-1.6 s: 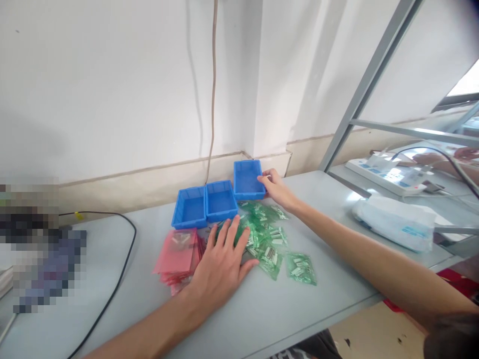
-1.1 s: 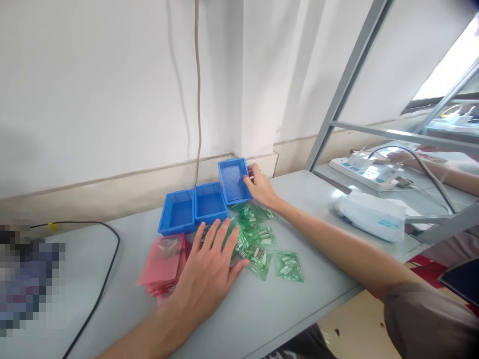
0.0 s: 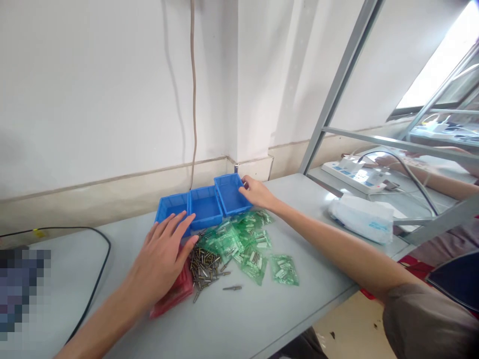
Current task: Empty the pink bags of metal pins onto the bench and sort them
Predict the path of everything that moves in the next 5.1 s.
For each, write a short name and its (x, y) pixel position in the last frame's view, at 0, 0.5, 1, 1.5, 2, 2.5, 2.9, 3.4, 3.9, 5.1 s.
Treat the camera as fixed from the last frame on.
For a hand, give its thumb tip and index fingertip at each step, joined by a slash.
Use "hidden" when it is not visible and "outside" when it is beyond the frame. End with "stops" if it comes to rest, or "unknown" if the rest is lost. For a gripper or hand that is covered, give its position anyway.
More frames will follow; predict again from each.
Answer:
blue plastic bin: (205, 206) (205, 206) (204, 204) (203, 205) (201, 205) (195, 201) (199, 204) (200, 205) stops
blue plastic bin: (172, 209) (172, 209) (170, 208) (167, 208) (166, 207) (161, 204) (166, 205) (167, 206) stops
left hand: (195, 239)/(195, 216) (190, 231)/(197, 218) (191, 222)/(197, 219) (189, 220)/(194, 219) (191, 217)/(194, 216) (186, 213)/(189, 212) (189, 217)/(193, 216) (189, 218)/(194, 212) (191, 221)/(196, 212) (194, 223)/(194, 205)
right hand: (241, 188)/(240, 186) (241, 190)/(238, 190) (235, 200)/(233, 183) (238, 201)/(239, 198) (235, 199)/(242, 195) (234, 202)/(239, 196) (236, 204)/(239, 200) (237, 204)/(242, 202) (237, 204)/(243, 203) (238, 205)/(249, 207)

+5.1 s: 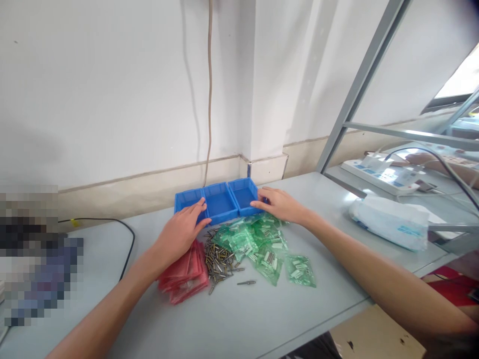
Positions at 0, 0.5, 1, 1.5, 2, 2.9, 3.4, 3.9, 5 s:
pink bag of metal pins: hidden hidden hidden (184, 263) (185, 262) (212, 256) (221, 224) (224, 235) (223, 226)
left hand: (210, 218)/(209, 201) (210, 219)/(207, 202) (200, 239)/(201, 222) (192, 278)/(192, 245) (182, 265)/(188, 251) (204, 216)/(207, 222) (201, 235)/(209, 212) (214, 236)/(215, 252) (202, 251)/(217, 241)
right hand: (252, 202)/(263, 206) (252, 202)/(256, 204) (253, 198)/(254, 187) (254, 196)/(254, 187) (254, 197)/(254, 190) (226, 239)/(216, 251) (237, 224)/(228, 220) (233, 224)/(241, 232) (240, 221)/(236, 238)

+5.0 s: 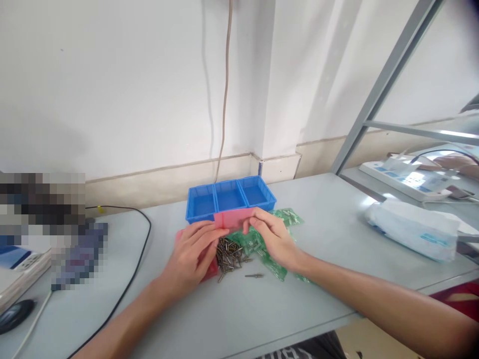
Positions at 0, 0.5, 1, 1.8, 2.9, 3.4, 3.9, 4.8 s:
pink bag of metal pins: (234, 219) (232, 224) (232, 226) (226, 236) (230, 224) (225, 232) (228, 242) (233, 239)
left hand: (213, 242)/(227, 233) (213, 241)/(226, 231) (216, 239)/(224, 232) (215, 230)/(213, 243) (214, 236)/(220, 221) (214, 228)/(216, 236) (220, 232)/(226, 230) (222, 235)/(222, 239)
right hand: (251, 216)/(246, 232) (245, 219)/(248, 216) (251, 221)/(239, 221) (240, 225)/(246, 226) (244, 220)/(243, 209) (239, 230)/(239, 234) (236, 231)/(240, 235) (239, 226)/(243, 228)

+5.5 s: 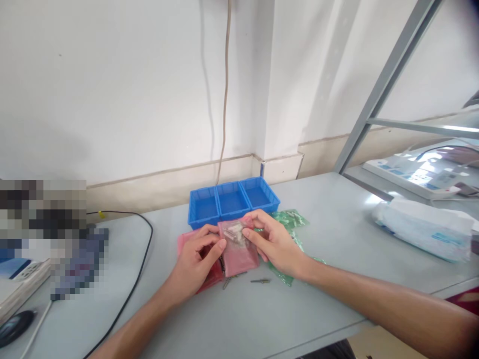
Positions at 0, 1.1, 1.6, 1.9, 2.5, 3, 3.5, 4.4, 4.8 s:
pink bag of metal pins: (238, 246) (236, 242) (231, 235) (232, 232) (236, 238) (242, 235) (202, 202) (206, 209) (206, 209)
left hand: (225, 240)/(223, 258) (224, 243)/(228, 244) (220, 235)/(212, 217) (213, 234)/(222, 227) (224, 238)/(221, 254) (230, 225)/(231, 216) (196, 194)/(199, 188) (197, 199)/(201, 194) (197, 283)/(210, 255)
right hand: (244, 228)/(245, 226) (244, 226)/(251, 246) (244, 231)/(249, 229) (251, 231)/(239, 230) (245, 226)/(247, 234) (247, 227)/(248, 231) (250, 222)/(246, 217) stops

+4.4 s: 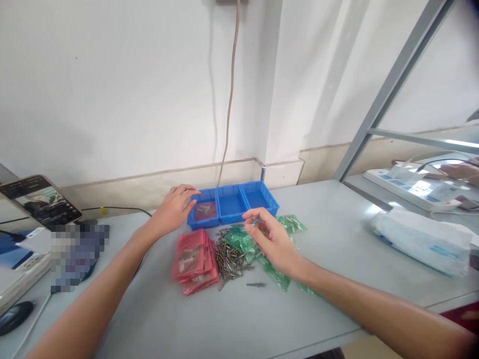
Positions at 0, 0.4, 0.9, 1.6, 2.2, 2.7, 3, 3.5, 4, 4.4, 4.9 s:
pink bag of metal pins: (190, 254) (190, 254) (200, 256) (226, 264) (212, 236) (214, 248) (214, 249) (220, 257) (233, 250) (233, 242) (232, 241)
left hand: (197, 200)/(201, 195) (194, 282)/(208, 255) (206, 256)/(214, 249) (220, 244)/(227, 248) (200, 249)/(216, 236) (215, 257)/(222, 248) (215, 243)/(219, 251) (217, 237)/(219, 234) (210, 239)/(220, 228) (224, 253)/(226, 238) (221, 244)/(217, 229)
right hand: (247, 223)/(244, 219) (247, 223)/(244, 221) (247, 222)/(244, 222) (234, 256)/(236, 259) (245, 239)/(241, 226) (244, 238)/(240, 233) (243, 240)/(240, 240) (243, 248)/(228, 242) (240, 243)/(236, 238) (241, 234)/(248, 238) (241, 233)/(247, 240)

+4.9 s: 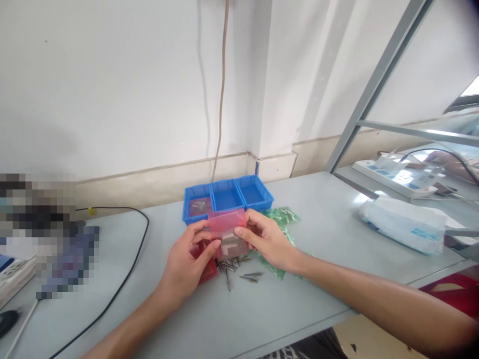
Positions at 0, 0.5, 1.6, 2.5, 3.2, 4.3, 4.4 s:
left hand: (217, 239)/(213, 224) (215, 239)/(220, 245) (208, 237)/(218, 227) (212, 241)/(221, 247) (207, 236)/(217, 227) (202, 231)/(214, 238) (202, 233)/(219, 235)
right hand: (237, 227)/(243, 233) (236, 231)/(238, 235) (241, 231)/(231, 229) (239, 221)/(237, 226) (242, 219)/(241, 225) (239, 232)/(232, 225) (239, 228)/(234, 228)

